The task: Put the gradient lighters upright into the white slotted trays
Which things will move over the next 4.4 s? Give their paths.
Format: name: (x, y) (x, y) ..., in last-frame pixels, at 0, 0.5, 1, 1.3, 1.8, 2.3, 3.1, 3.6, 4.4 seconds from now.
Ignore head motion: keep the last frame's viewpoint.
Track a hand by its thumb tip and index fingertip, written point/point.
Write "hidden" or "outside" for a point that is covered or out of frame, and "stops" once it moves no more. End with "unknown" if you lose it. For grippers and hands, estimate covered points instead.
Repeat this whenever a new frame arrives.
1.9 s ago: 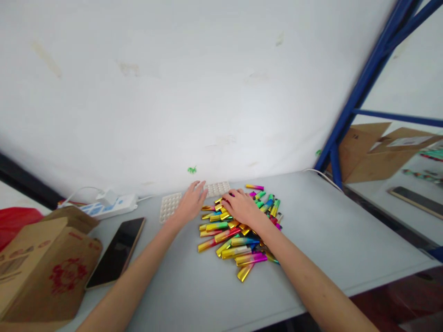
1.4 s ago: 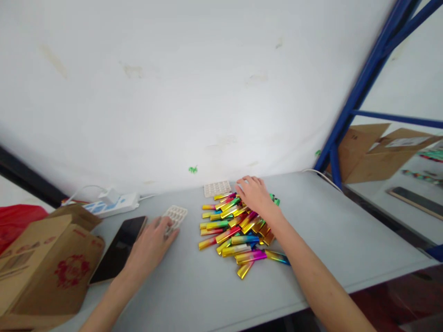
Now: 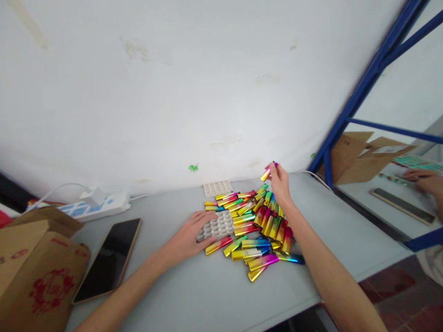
magenta-gold gradient lighter: (269, 172) (256, 182) (241, 195) (235, 192) (207, 213) (204, 213) stops
magenta-gold gradient lighter: hidden hidden (290, 242) (290, 242) (290, 242) (290, 242) (288, 253) (280, 246) (224, 193)
left hand: (216, 236)/(220, 218) (217, 237)/(217, 211) (209, 240)/(205, 219) stops

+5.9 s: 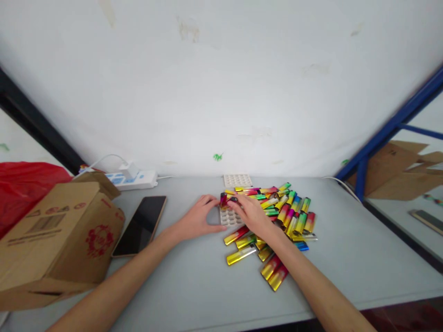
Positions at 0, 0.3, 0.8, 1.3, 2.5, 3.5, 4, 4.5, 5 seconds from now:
green-gold gradient lighter: (246, 240) (246, 240) (246, 240) (243, 240) (249, 195) (247, 202) (247, 204) (235, 205) (227, 207)
right hand: (228, 201)/(229, 205) (221, 206)/(227, 205) (239, 233)/(241, 233) (238, 244)/(235, 242) (238, 193)/(237, 197) (238, 199)/(244, 211) (237, 201)/(239, 209) (233, 204)/(233, 207) (224, 209)/(223, 207)

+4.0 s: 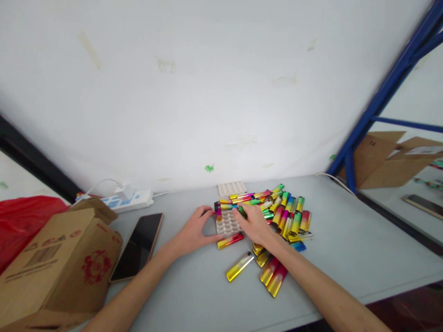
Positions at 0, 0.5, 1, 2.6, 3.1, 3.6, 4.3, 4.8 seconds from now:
green-gold gradient lighter: (242, 211) (229, 214) (222, 217) (218, 216) stops
silver-gold gradient lighter: hidden hidden hidden (273, 197) (269, 187) (252, 202) (238, 207) (225, 218)
right hand: (231, 209)/(234, 217) (226, 213)/(228, 216) (219, 218)/(219, 217) (269, 199)/(276, 196) (266, 188)/(265, 187) (248, 190)/(255, 210) (230, 206)/(233, 213) (223, 218)/(223, 218)

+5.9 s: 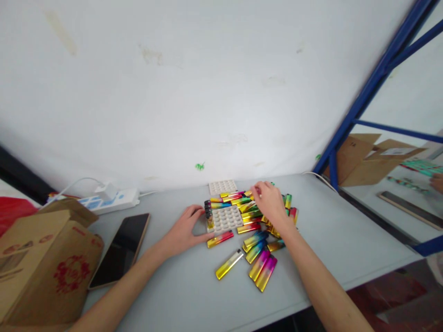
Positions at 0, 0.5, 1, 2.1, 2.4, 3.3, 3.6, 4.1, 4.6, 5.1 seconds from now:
white slotted tray: (225, 219) (225, 219) (225, 219) (220, 228) (217, 230) (226, 218) (226, 218) (225, 221) stops
green-gold gradient lighter: hidden (274, 189) hidden (216, 217) (208, 225) (204, 228) stops
silver-gold gradient lighter: (229, 264) (229, 264) (229, 264) (229, 264) (229, 264) (228, 267) (222, 261) (228, 210) (230, 205) (236, 208)
right hand: (252, 189)/(254, 192) (274, 191)/(274, 188) unknown

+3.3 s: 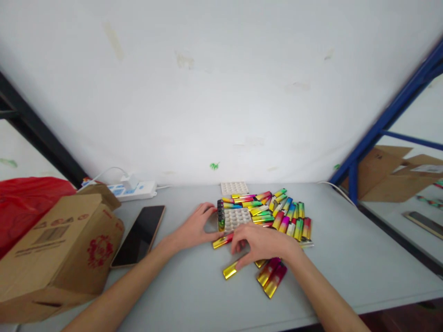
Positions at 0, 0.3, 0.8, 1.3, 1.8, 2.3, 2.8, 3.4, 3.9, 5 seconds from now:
white slotted tray: (236, 219) (236, 218) (235, 221) (232, 221) (233, 221) (232, 224) (231, 224) (231, 226) (229, 223) (232, 221)
silver-gold gradient lighter: (237, 267) (231, 260) (241, 210) (244, 206) (249, 209) (251, 209) (242, 206) (228, 207) (224, 207) (224, 207)
red-gold gradient lighter: (224, 241) (224, 241) (224, 241) (224, 241) (224, 241) (224, 241) (224, 241) (224, 241) (223, 244) (259, 237)
magenta-gold gradient lighter: (244, 198) (244, 198) (244, 198) (244, 198) (244, 198) (244, 198) (244, 198) (244, 198) (244, 198) (262, 200)
right hand: (235, 273)/(234, 258) (230, 266)/(232, 261) (236, 209)/(238, 210) (240, 200)/(239, 213) (238, 203)/(247, 216) (239, 201)/(250, 217) (235, 202)/(238, 212) (226, 209)/(227, 207) (218, 235)/(224, 226) (264, 202)/(260, 201)

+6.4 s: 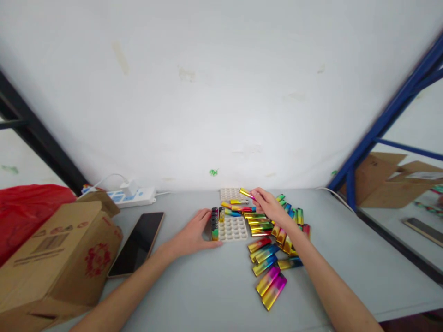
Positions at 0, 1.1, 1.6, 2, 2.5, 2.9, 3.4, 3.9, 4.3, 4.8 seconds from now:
magenta-gold gradient lighter: (248, 195) (251, 211) (239, 217) (229, 218) (224, 219) stops
green-gold gradient lighter: (300, 217) (300, 217) (300, 217) (300, 217) (300, 217) (301, 215) (303, 193) (249, 215) (242, 212) (230, 221)
right hand: (251, 191)/(251, 199) (242, 206)/(243, 216) (231, 213)/(236, 222) (224, 221)/(228, 222) (246, 202)/(248, 214) (300, 205)/(304, 207) (296, 193)/(294, 194) (238, 209)/(242, 222) (234, 210)/(231, 214) (225, 221)/(230, 228)

